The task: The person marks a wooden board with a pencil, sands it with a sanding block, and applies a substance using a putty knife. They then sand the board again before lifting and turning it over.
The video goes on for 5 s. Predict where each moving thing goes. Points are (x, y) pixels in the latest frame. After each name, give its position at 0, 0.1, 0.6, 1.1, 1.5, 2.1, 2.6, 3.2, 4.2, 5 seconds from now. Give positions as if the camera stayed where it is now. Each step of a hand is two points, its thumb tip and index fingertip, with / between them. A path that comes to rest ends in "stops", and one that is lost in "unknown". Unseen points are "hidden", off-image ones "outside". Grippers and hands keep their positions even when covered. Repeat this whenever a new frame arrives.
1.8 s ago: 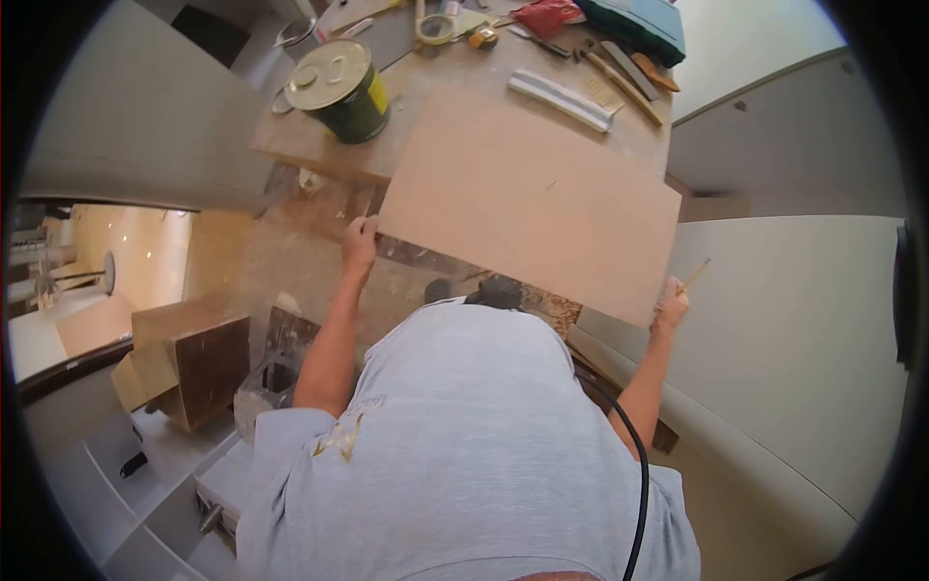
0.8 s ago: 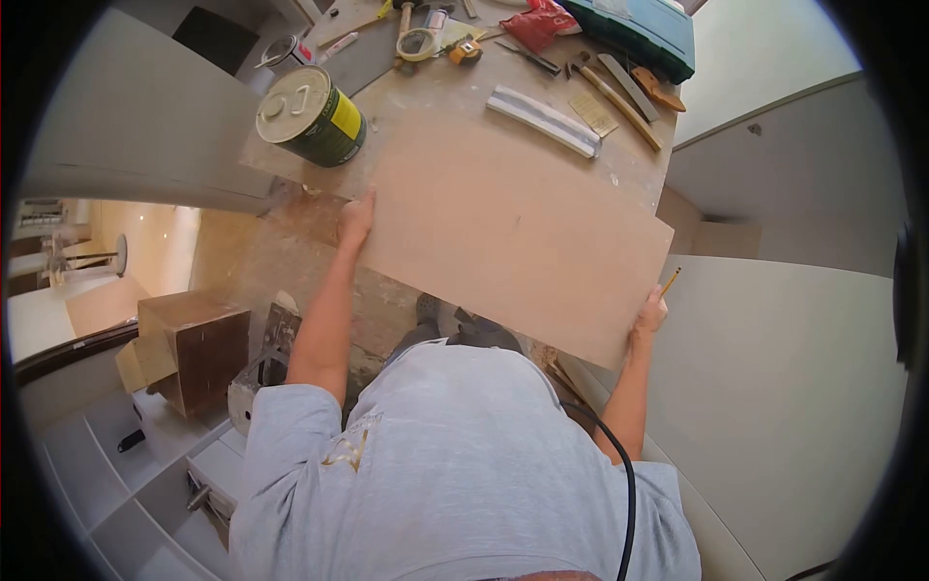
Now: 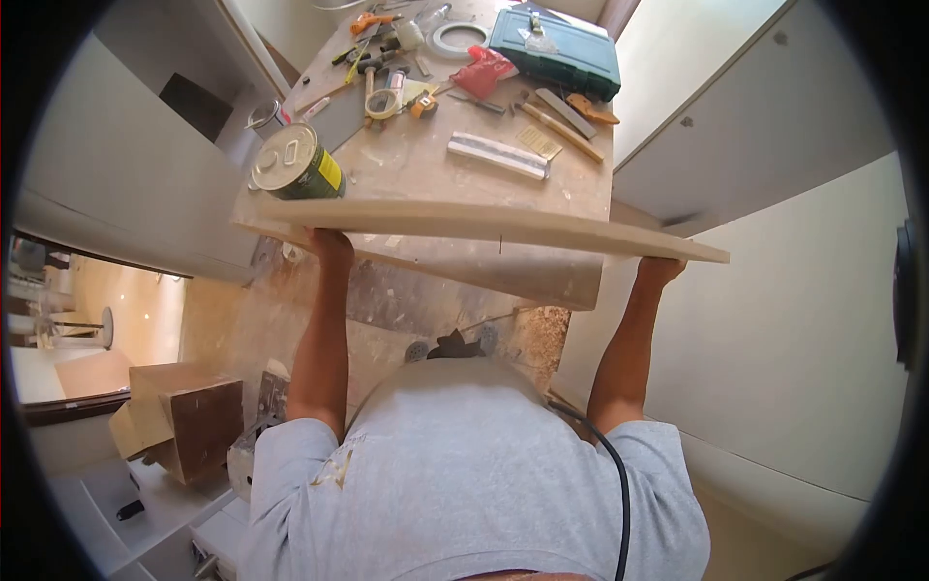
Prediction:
rectangular wooden board: (491, 229) (491, 244) (489, 224) (502, 204) (497, 227) (490, 225) (480, 210) (472, 218) (451, 276) (453, 225)
yellow pencil: (691, 261) (699, 259) (701, 245) (704, 219) (588, 189) (652, 138) (561, 179) (568, 200) (661, 146) (497, 112)
left hand: (296, 213)/(314, 196) (313, 207)/(335, 219) (255, 209)/(246, 184) (486, 209)/(499, 152) (472, 210)/(492, 179) (468, 215)/(491, 186) (377, 183)/(395, 156) (353, 233)/(342, 187) (359, 312)/(345, 283) (359, 243)/(342, 205)
right hand: (686, 237)/(672, 238) (683, 243)/(669, 253) (677, 232)/(667, 228) (685, 204)/(684, 187) (599, 193)/(601, 175) (642, 157)/(641, 155) (572, 172)/(576, 172) (571, 182)/(587, 194) (654, 147)/(645, 129) (512, 117)/(512, 114)

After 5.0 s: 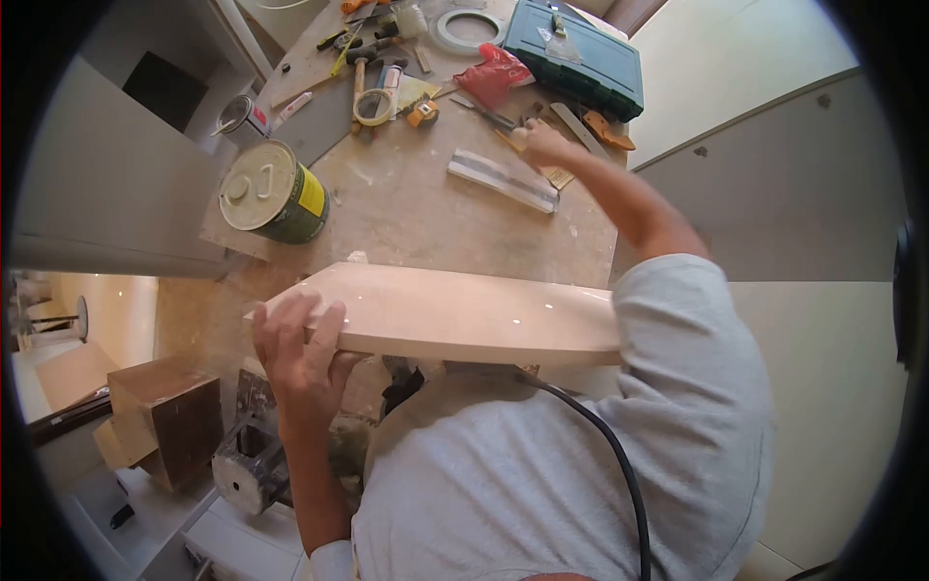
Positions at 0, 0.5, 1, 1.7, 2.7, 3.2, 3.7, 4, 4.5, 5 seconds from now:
rectangular wooden board: (464, 312) (504, 258) (499, 258) (488, 282) stops
yellow pencil: (508, 131) (515, 150) stops
claw hammer with wooden handle: (540, 119) (540, 119) (540, 119) (540, 119) (571, 128) (578, 229) (507, 234) (591, 264) (598, 140) (559, 115)
left hand: (360, 348)/(337, 306) (280, 230)/(297, 214) (343, 194)/(340, 205) (365, 231)/(352, 241) (393, 230)/(360, 213) (394, 232)/(358, 214) stops
right hand: (526, 141)/(525, 136) (724, 230)/(684, 241) (661, 271)/(646, 271) (617, 282)/(613, 290) (588, 138)/(596, 128) (601, 171)/(606, 172) (484, 207)/(494, 211) (664, 233)/(661, 248) (623, 91)/(626, 97) (541, 55)/(559, 44)

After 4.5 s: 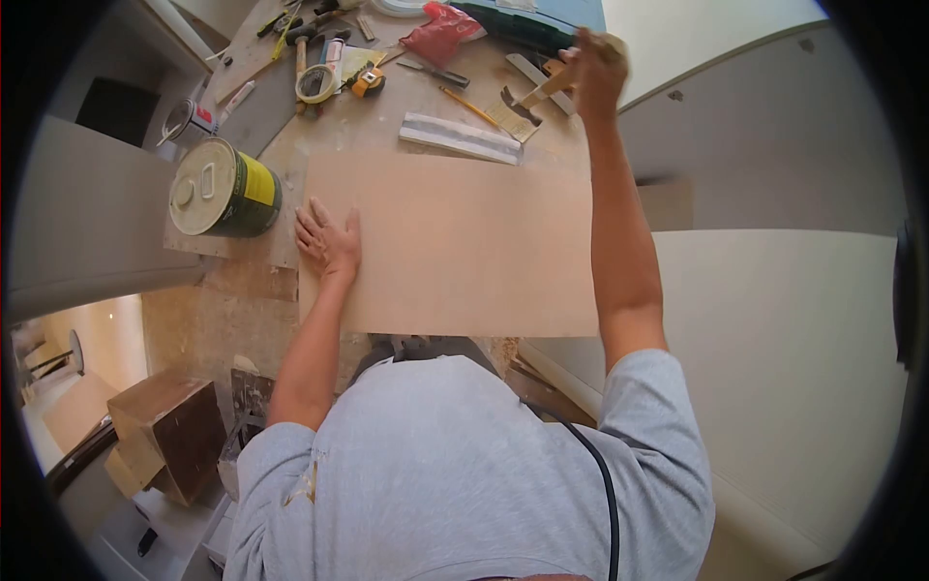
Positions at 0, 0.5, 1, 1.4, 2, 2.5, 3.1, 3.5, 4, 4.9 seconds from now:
rectangular wooden board: (457, 244) (457, 244) (457, 244) (457, 244) (457, 244) (457, 244) (457, 244) (457, 244) (441, 240) (432, 248)
yellow pencil: (470, 107) (470, 107) (470, 107) (470, 107) (471, 107) (524, 160) (508, 99) stops
claw hammer with wooden handle: (555, 84) (515, 65) (531, 60) (536, 45) (533, 56) stops
white and grey sanding block: (460, 139) (460, 139) (460, 139) (460, 139) (460, 139) (460, 139) (460, 139) (462, 125) (427, 216) (355, 171)
left hand: (355, 208)/(310, 196) (355, 210)/(312, 196) (354, 209)/(312, 194) (355, 207)/(310, 193) (354, 213)/(311, 198) (353, 206)/(310, 194) (352, 213)/(328, 187) (350, 215)/(326, 189) (304, 306)/(304, 299) (302, 304)/(315, 308)
right hand: (577, 29)/(582, 35) (488, 4)/outside (520, 17)/(535, 8) (531, 20)/(552, 8) (473, 109)/(477, 105) (528, 175)/(530, 174) (437, 142)/(437, 118) (431, 124)/(440, 94) (394, 204)/(408, 183) (323, 172)/(320, 151)

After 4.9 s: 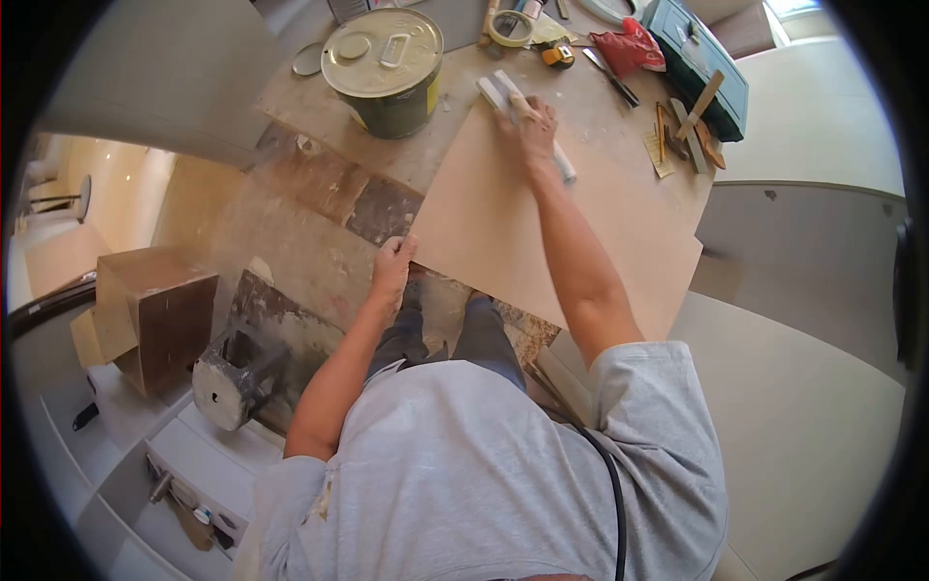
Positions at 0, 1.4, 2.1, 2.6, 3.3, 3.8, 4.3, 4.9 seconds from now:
rectangular wooden board: (549, 232) (550, 226) (570, 238) (563, 240) (563, 243) (554, 234) (556, 237) (562, 236)
white and grey sanding block: (527, 128) (505, 228) (492, 289) (562, 286) (642, 347) (678, 308) (690, 278) (626, 233)
left hand: (412, 231)/(418, 241) (365, 230)/(411, 236) (411, 227)/(417, 224) (406, 228)/(413, 227) (405, 226)/(410, 227) (424, 233)/(417, 234) stops
right hand: (498, 113)/(505, 91) (477, 212)/(484, 203) (468, 276)/(482, 256) (559, 274)/(575, 266) (647, 328)/(665, 326) (681, 287)/(694, 291) (695, 256)/(709, 257) (621, 212)/(627, 199)

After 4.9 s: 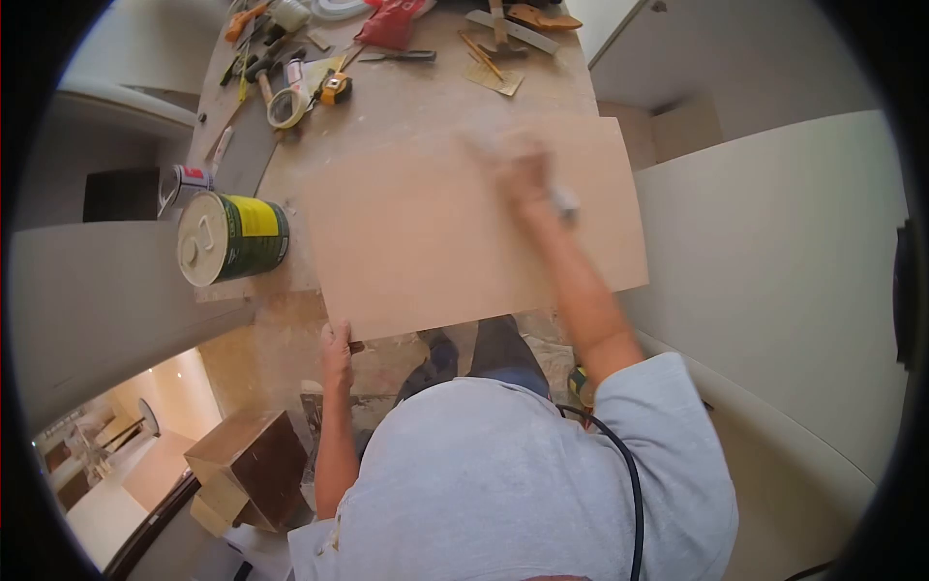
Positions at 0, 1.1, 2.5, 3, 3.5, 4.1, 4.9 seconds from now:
white and grey sanding block: (520, 174) (406, 182) (429, 305) (445, 309) (611, 273) (649, 232) (652, 261)
left hand: (343, 315)/(348, 318) (342, 315)/(346, 326) (312, 324)/(339, 319) (294, 331)/(338, 319) (325, 320)/(339, 316) (332, 325)/(334, 323) (334, 325)/(337, 324)
right hand: (492, 163)/(491, 145) (381, 156)/(399, 138) (409, 276)/(422, 259) (402, 305)/(404, 284) (591, 241)/(606, 234) (632, 210)/(652, 200) (631, 244)/(648, 229)

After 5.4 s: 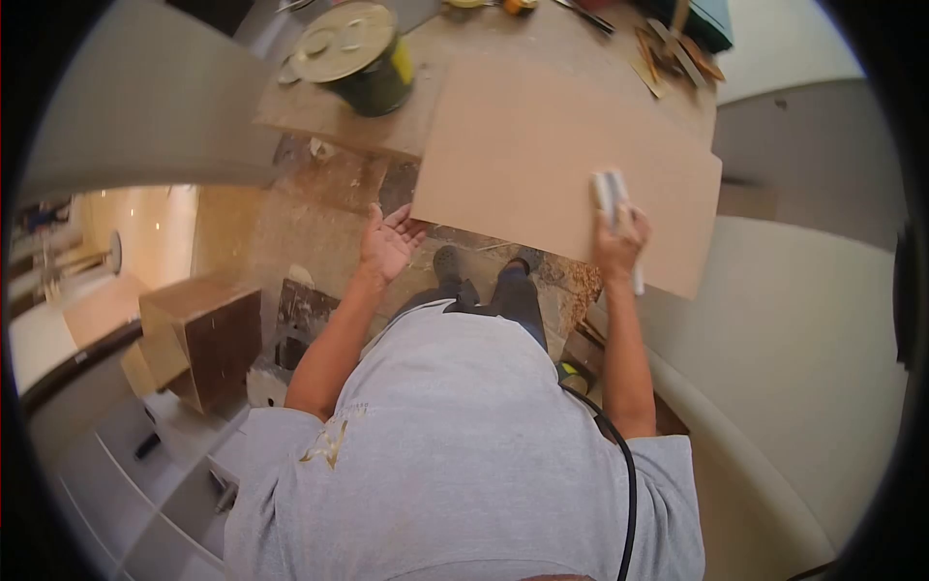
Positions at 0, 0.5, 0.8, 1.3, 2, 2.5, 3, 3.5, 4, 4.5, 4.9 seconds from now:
rectangular wooden board: (566, 171) (566, 171) (566, 171) (566, 171) (573, 168) (584, 181) (637, 128) (597, 172) (604, 168) (603, 163) (577, 162)
white and grey sanding block: (618, 229) (504, 96) (482, 142) (632, 80) (698, 36) (702, 56) stops
left hand: (372, 199)/(411, 202) (354, 210)/(408, 205) (363, 208)/(413, 205) (380, 207)/(410, 204) (407, 169)/(410, 179) (418, 135)/(433, 148) (408, 9)/outside (442, 81)/(444, 80) (471, 83)/(456, 92) (469, 87)/(452, 84) (532, 113)/(504, 79)
right hand: (600, 209)/(620, 195) (468, 87)/(473, 63) (455, 143)/(448, 121) (611, 56)/(624, 50) (697, 39)/(712, 39) (738, 197)/(711, 201) (826, 262)/(822, 218) (731, 221)/(716, 209) (715, 215)/(706, 211) (711, 217)/(703, 214) (636, 39)/(636, 35)

